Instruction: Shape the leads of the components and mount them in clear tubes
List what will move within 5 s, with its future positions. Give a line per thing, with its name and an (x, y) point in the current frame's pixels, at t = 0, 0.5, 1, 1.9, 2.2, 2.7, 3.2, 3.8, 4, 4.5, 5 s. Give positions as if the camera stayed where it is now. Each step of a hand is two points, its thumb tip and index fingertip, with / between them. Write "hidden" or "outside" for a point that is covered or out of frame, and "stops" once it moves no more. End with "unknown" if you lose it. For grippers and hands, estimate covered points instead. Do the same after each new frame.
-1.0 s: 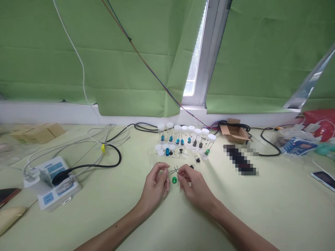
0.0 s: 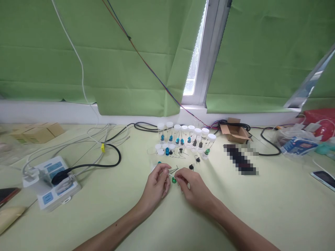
green round component: (174, 180) (174, 180) (174, 180) (174, 180) (174, 180) (174, 180) (174, 181) (168, 173) stops
thin metal hex key: (173, 176) (172, 177) (172, 178) (174, 177) (174, 176) (175, 172) (179, 166) (176, 170) (175, 173) stops
left hand: (170, 168)/(171, 170) (170, 169)/(171, 171) (170, 169)/(171, 171) (171, 171)/(172, 177) (172, 172)/(172, 177) (172, 173)/(172, 170) (175, 182)/(179, 183) (172, 174)/(171, 171) (171, 174)/(170, 171) (171, 174)/(173, 171) (171, 175)/(174, 172)
right hand: (179, 178)/(176, 183) (179, 179)/(174, 184) (179, 179)/(173, 185) (180, 177)/(176, 185) (179, 177)/(174, 184) (183, 171)/(178, 177) (184, 169)/(181, 173) (182, 173)/(178, 177) (181, 175)/(177, 180) stops

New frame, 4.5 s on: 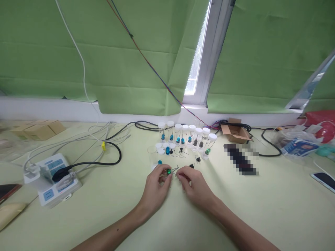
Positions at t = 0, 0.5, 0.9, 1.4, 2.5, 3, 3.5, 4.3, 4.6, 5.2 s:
left hand: (171, 173)/(173, 170) (172, 174)/(174, 171) (172, 175)/(175, 172) (172, 175)/(174, 172) (174, 177)/(179, 175) (174, 178)/(176, 179) stops

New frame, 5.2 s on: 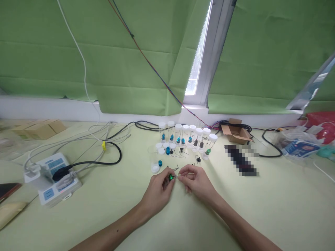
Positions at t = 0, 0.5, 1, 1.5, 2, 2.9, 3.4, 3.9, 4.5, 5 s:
right hand: (179, 176)/(180, 176) (180, 176)/(180, 178) (180, 177)/(180, 179) (178, 175)/(180, 177) (178, 174)/(181, 175) (182, 170)/(181, 172) (183, 170)/(181, 171) (183, 169)/(181, 171) (183, 165)/(182, 174) (180, 167)/(180, 174)

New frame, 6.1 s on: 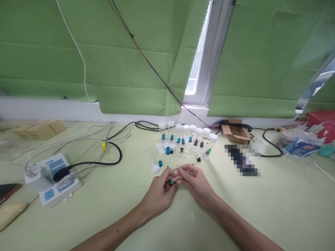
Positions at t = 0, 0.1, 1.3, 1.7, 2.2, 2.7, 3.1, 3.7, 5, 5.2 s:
thin metal hex key: (177, 175) (177, 175) (178, 177) (178, 176) (178, 176) (179, 177) (181, 178) (182, 178) (182, 167) (182, 166)
right hand: (181, 170)/(180, 172) (181, 170)/(180, 172) (178, 171)/(181, 178) (180, 169)/(179, 176) (183, 170)/(179, 173) (182, 171)/(184, 177) (182, 166)/(185, 180) (184, 164)/(184, 177) (185, 164)/(185, 170) (184, 168)/(183, 170)

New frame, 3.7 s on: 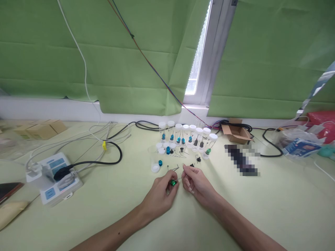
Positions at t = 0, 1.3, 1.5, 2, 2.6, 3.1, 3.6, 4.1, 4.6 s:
green round component: (173, 183) (174, 179) (175, 181) (177, 181) (177, 181) (177, 181) (177, 181) (177, 181) (178, 176)
thin metal hex key: (182, 177) (182, 167) (182, 166) (186, 169) (185, 171) (185, 171) hidden hidden hidden
left hand: (178, 183)/(178, 184) (176, 181)/(177, 181) (177, 183)/(180, 184) (177, 183)/(181, 175) (197, 215)/(203, 202) (187, 200)/(194, 205) (186, 201)/(185, 211) (172, 177)/(178, 178) (173, 169)/(173, 170)
right hand: (184, 163)/(184, 177) (185, 164)/(184, 170) (184, 167)/(183, 169) (187, 166)/(186, 169) (187, 167)/(186, 170) (186, 167)/(185, 170) (184, 171)/(182, 170) (179, 184)/(174, 174) (177, 180)/(176, 174)

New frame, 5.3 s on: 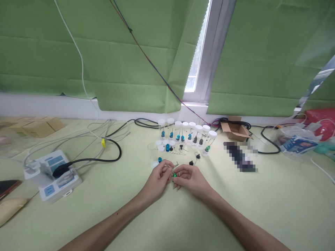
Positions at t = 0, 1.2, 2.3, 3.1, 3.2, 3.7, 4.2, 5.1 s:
green round component: (174, 175) (173, 178) (173, 179) (173, 181) (173, 182) (173, 183) (173, 182) (174, 176)
right hand: (172, 179)/(172, 175) (170, 181)/(171, 180) (169, 183)/(169, 181) (171, 182)/(172, 181) (172, 182)/(172, 181) (172, 182)/(172, 181) (172, 181)/(170, 179) (172, 180)/(172, 177)

